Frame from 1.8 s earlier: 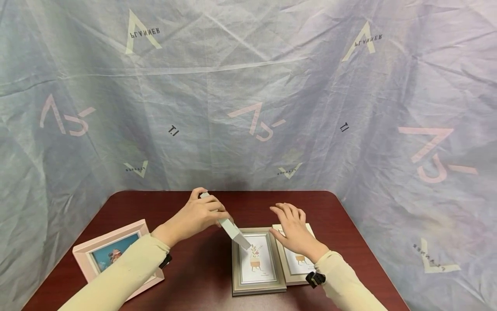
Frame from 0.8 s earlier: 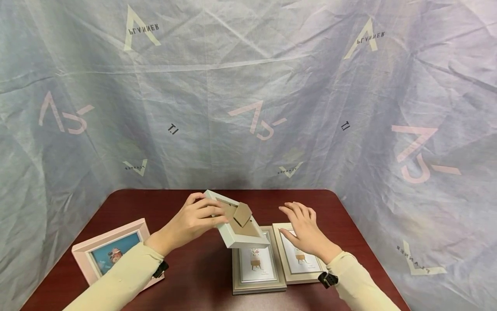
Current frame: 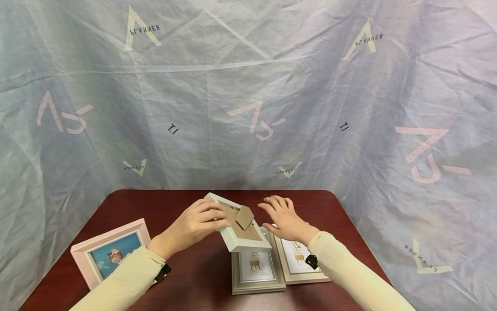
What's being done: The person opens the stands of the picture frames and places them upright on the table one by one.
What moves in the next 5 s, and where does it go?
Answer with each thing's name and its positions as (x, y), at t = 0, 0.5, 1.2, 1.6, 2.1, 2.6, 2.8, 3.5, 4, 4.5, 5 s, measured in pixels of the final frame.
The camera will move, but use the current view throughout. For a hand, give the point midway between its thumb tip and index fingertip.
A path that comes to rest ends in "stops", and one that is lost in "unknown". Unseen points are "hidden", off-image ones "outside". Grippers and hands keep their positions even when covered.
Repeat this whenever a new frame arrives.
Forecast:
pale green picture frame: (238, 224) (242, 224) (243, 226) (242, 226) (241, 226) (242, 227) (243, 227) (244, 227) (239, 228) (235, 231) (234, 234)
right hand: (262, 216) (251, 215) (251, 216) (252, 217) (258, 211) (257, 213) (256, 214) (255, 214) (263, 209) (277, 207) (280, 208)

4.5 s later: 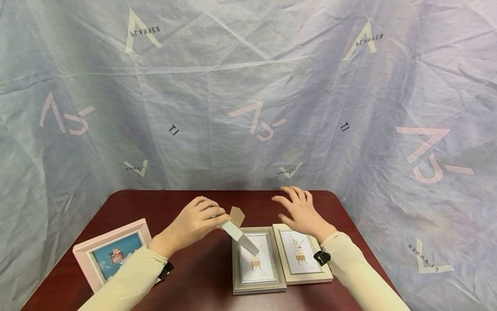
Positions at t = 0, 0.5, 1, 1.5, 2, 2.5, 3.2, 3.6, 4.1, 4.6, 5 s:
pale green picture frame: (235, 232) (234, 234) (226, 233) (223, 232) (221, 233) (221, 231) (223, 233) (223, 233) (220, 229) (213, 217) (205, 211)
left hand: (228, 222) (227, 219) (230, 213) (232, 205) (231, 204) (231, 202) (232, 203) (232, 204) (230, 201) (221, 190) (214, 184)
right hand: (277, 208) (280, 209) (274, 213) (266, 220) (262, 229) (258, 232) (246, 239) (245, 241) (243, 236) (234, 224) (226, 218)

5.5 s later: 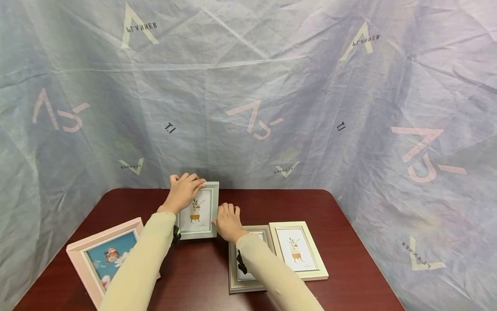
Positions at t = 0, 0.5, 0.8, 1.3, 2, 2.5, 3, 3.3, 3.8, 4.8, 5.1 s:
left hand: (206, 184) (202, 187) (201, 190) (201, 190) (201, 188) (207, 188) (222, 204) (227, 218) (230, 229) (218, 219) (217, 219)
right hand: (216, 218) (214, 220) (214, 220) (215, 221) (218, 217) (235, 219) (246, 225) (249, 230) (250, 231) (254, 222) (255, 219)

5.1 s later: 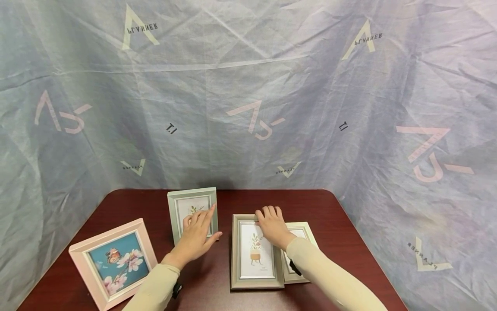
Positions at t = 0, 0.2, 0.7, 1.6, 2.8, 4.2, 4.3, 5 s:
silver-gray picture frame: (256, 251) (256, 250) (257, 252) (257, 253) (263, 238) (259, 219) (259, 217) (263, 216)
left hand: (218, 220) (217, 221) (218, 225) (218, 208) (218, 197) (221, 207) (221, 208) (225, 212)
right hand: (257, 220) (257, 219) (259, 220) (258, 220) (262, 207) (275, 212) (277, 209) (283, 205)

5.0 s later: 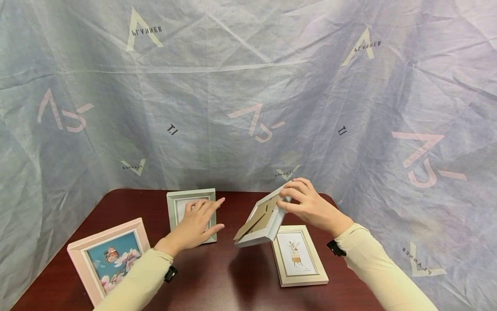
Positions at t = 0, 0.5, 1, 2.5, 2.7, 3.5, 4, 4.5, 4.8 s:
left hand: (225, 213) (240, 224) (241, 230) (235, 226) (235, 226) (221, 209) stops
right hand: (282, 207) (278, 209) (275, 209) (272, 213) (271, 213) (273, 203) (274, 194) stops

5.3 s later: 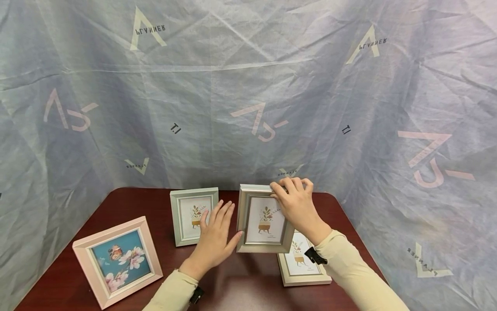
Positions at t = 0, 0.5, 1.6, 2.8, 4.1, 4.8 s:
silver-gray picture frame: (265, 219) (263, 222) (250, 226) (243, 230) stops
left hand: (238, 218) (240, 223) (228, 228) (221, 232) (226, 224) (245, 234)
right hand: (271, 190) (268, 192) (252, 201) (246, 205) (263, 194) (299, 197)

